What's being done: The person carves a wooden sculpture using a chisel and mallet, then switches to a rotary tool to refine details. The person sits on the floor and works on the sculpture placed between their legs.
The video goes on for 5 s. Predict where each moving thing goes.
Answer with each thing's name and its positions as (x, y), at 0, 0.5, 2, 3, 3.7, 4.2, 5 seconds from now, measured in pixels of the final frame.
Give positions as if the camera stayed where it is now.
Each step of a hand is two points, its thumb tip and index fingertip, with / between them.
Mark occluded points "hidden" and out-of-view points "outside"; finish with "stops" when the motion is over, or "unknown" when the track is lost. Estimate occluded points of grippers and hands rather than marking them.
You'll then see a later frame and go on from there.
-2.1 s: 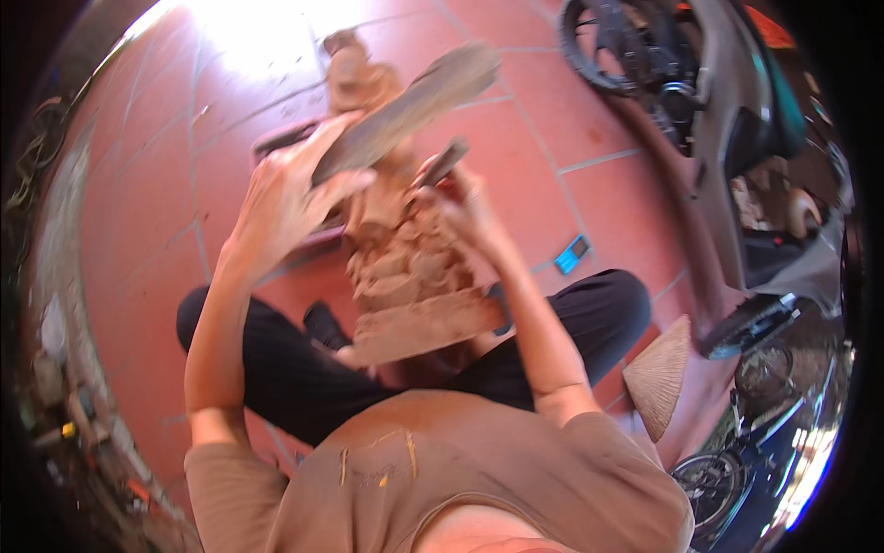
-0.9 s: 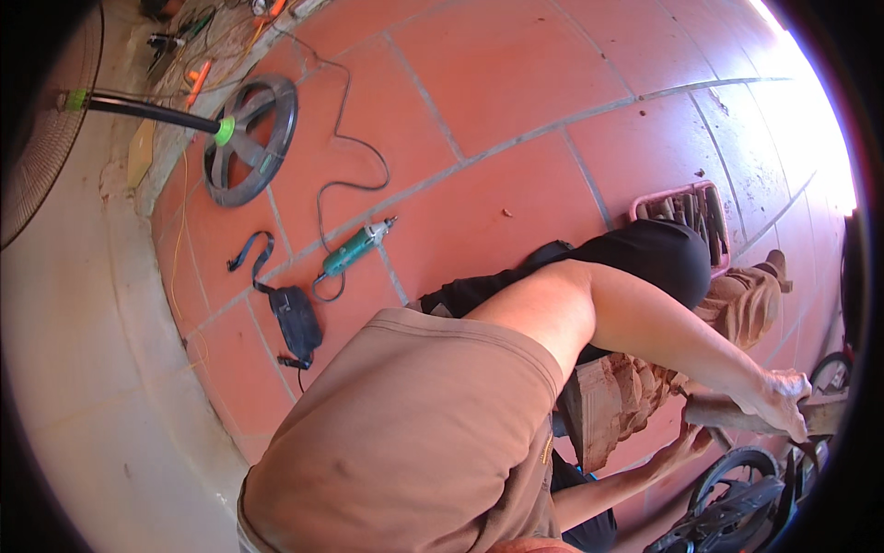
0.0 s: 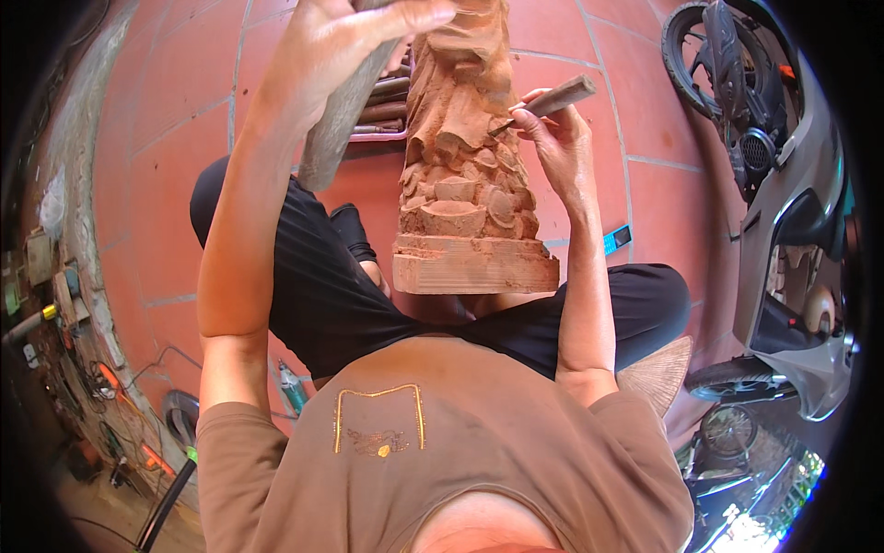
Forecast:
wooden mallet stick: (356, 76) (470, 34) (498, 25) (470, 34) (377, 44) (437, 98) hidden
narrow wood-handled chisel: (548, 104) (530, 99) (545, 105) (572, 117) (501, 121) (489, 119) (511, 127)
left hand: (456, 9)/outside (496, 85)/outside (508, 73)/outside (448, 68)/outside (414, 84)/outside (428, 149)/(454, 47) (407, 77)/outside
right hand: (515, 111)/(523, 99) (500, 115)/(511, 101) (513, 117)/(519, 110) (547, 117)/(548, 110) (466, 137)/(483, 116) (458, 129)/(479, 110) (476, 140)/(480, 125)

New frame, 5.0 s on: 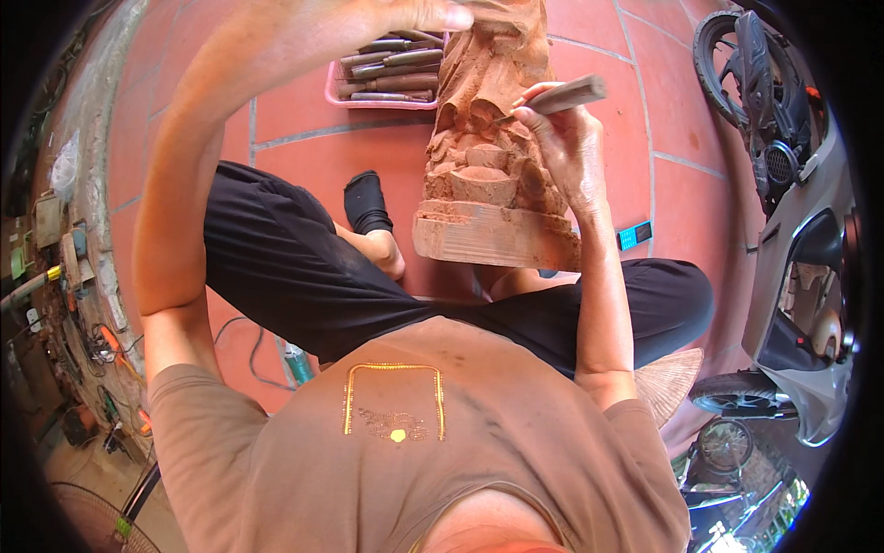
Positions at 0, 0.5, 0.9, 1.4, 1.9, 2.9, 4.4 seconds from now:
wooden mallet stick: hidden hidden (483, 36) (440, 57) (446, 50) (458, 34) (308, 131)
narrow wood-handled chisel: (555, 101) (554, 84) (529, 82) (517, 105) (555, 88) (518, 98) (656, 119)
left hand: (470, 21)/outside (455, 24)/outside (475, 75)/outside (436, 94)/(465, 26) outside (467, 70)/outside (303, 159)/(291, 135)
right hand: (519, 110)/(524, 96) (513, 95)/(526, 79) (497, 99)/(508, 80) (494, 111)/(502, 97) (514, 96)/(521, 85) (490, 107)/(497, 92) (645, 111)/(638, 102)

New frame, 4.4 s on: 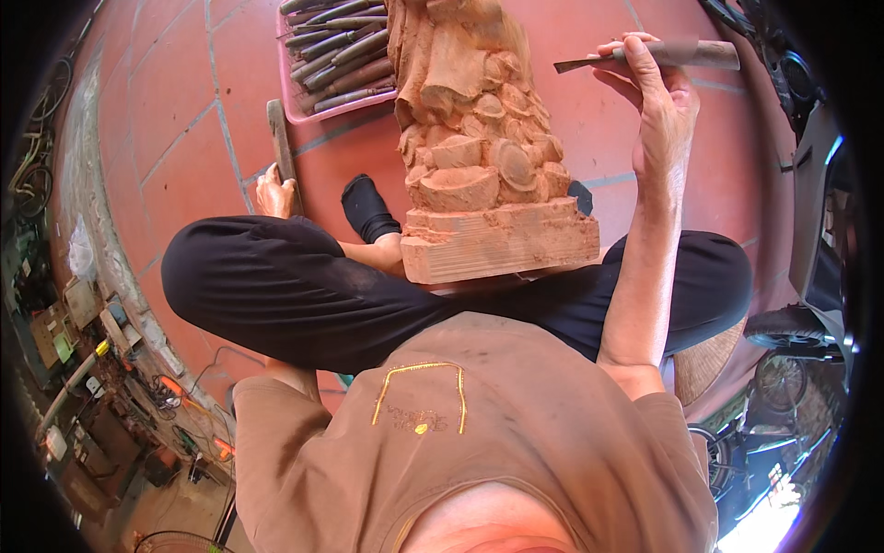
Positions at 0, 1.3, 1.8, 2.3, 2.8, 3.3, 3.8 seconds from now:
narrow wood-handled chisel: (652, 54) (613, 54) (643, 56) (668, 59) (690, 63) (646, 91) (514, 217)
carved wooden sculpture: (472, 111) (495, 112) (488, 118) (488, 118) (473, 93) (457, 76) (475, 60)
left hand: (291, 180)/(271, 161) (476, 159)/(466, 153) (466, 182)/(480, 152) (399, 183)/(397, 139) (478, 217)/(453, 169) (478, 216)/(455, 173) (449, 213)/(435, 170)
right hand: (635, 46)/(623, 35) (684, 31)/(659, 27) (680, 30)/(653, 25) (692, 39)/(666, 33) (670, 44)/(653, 34) (624, 76)/(615, 65) (493, 206)/(512, 164)

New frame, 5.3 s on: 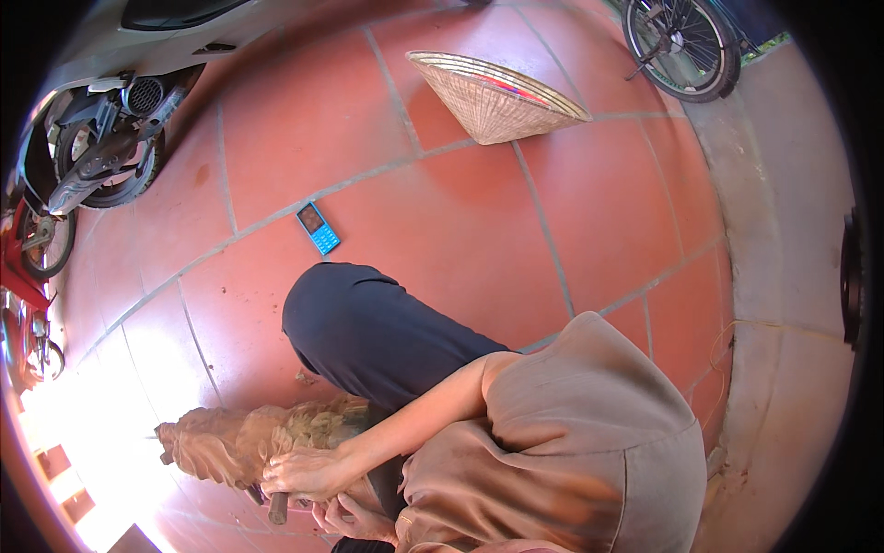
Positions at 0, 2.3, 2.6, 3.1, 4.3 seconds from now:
narrow wood-handled chisel: (279, 503) (266, 425) (259, 439) (323, 518) (319, 488)
carved wooden sculpture: (262, 440) (272, 464) (267, 499) (272, 519) (285, 466)
left hand: (338, 496)/(339, 499) (322, 469)/(304, 475) (316, 486)/(295, 498) (330, 518)/(312, 527) (313, 476)/(302, 474)
right hand: (297, 504)/(276, 493) (263, 434)/(258, 430) (258, 448)/(254, 443) (317, 517)/(304, 518) (308, 466)/(295, 466)

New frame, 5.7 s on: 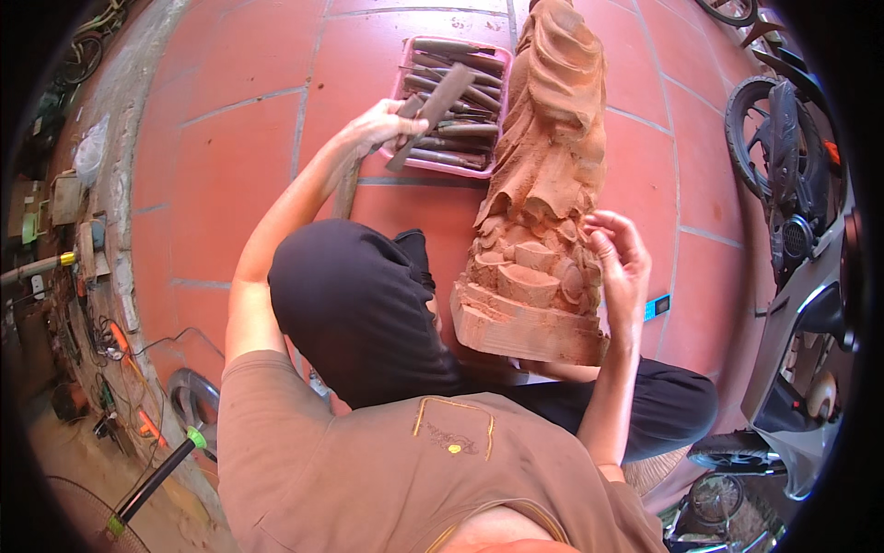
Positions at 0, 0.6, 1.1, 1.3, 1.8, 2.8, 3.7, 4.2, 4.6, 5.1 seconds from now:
narrow wood-handled chisel: (405, 113) (546, 95) (574, 132) (561, 139) (552, 142) (558, 141) (391, 51) (432, 130) hidden hidden
wide flat chisel: (432, 111) (602, 111) (612, 158) (571, 139) (538, 137) (544, 116) hidden hidden hidden hidden
carved wooden sculpture: (543, 180) (543, 180) (548, 184) (541, 180) (536, 169) (553, 174) (555, 194) stops
left hand: (428, 126)/(422, 130) (598, 109)/(583, 113) (570, 151)/(586, 127) (545, 143)/(573, 126) (530, 141)/(559, 127) (544, 138)/(573, 127) (432, 68)/(420, 57) (397, 128)/(404, 135) (250, 258)/(253, 253) (285, 395)/(281, 395)
right hand: (591, 231)/(592, 214) (586, 144)/(583, 98) (600, 167)/(607, 151) (562, 160)/(567, 144) (539, 147)/(540, 124) (547, 127)/(547, 103) (629, 156)/(623, 142) (623, 234)/(615, 211) (639, 268)/(626, 240) (634, 212)/(618, 183)

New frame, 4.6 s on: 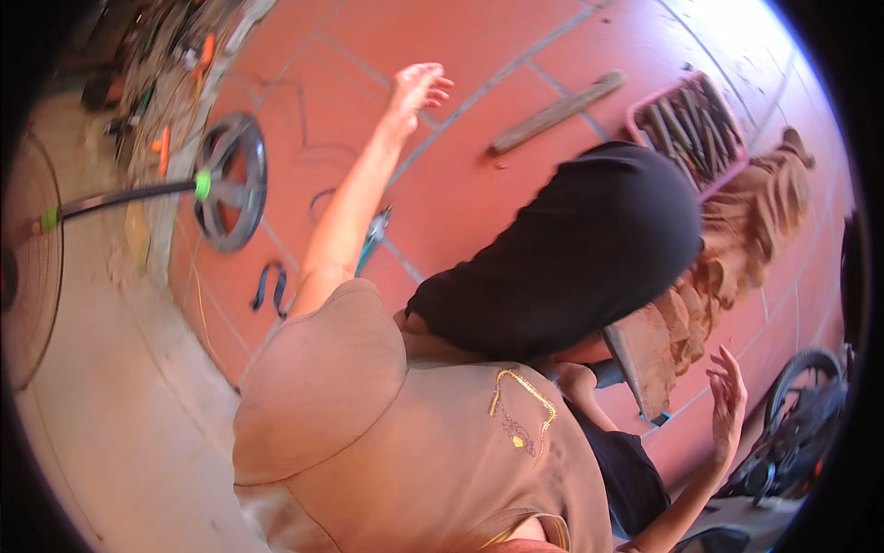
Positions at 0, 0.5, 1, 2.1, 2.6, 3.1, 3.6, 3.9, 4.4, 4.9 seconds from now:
green rotary tool: (374, 235) (374, 235) (366, 246) (492, 2) (777, 223) (743, 323) (730, 278) (721, 279) (743, 358) (735, 362)
left hand: (436, 72)/(437, 72) (331, 215)/(324, 212) (366, 264)/(345, 238) (435, 10)/(425, 2) (679, 178)/(710, 128) (675, 285)/(742, 249) (727, 280)/(728, 199) (717, 301)/(740, 252) (677, 293)/(707, 247) (632, 271)/(663, 227)
right hand: (714, 373)/(721, 347) (743, 335)/(744, 307) (743, 363)/(753, 332) (555, 372)/(608, 336) (690, 368)/(701, 319) (725, 307)/(718, 240) (745, 310)/(738, 253) (743, 309)/(732, 248) (730, 308)/(722, 250) (705, 291)/(688, 239)

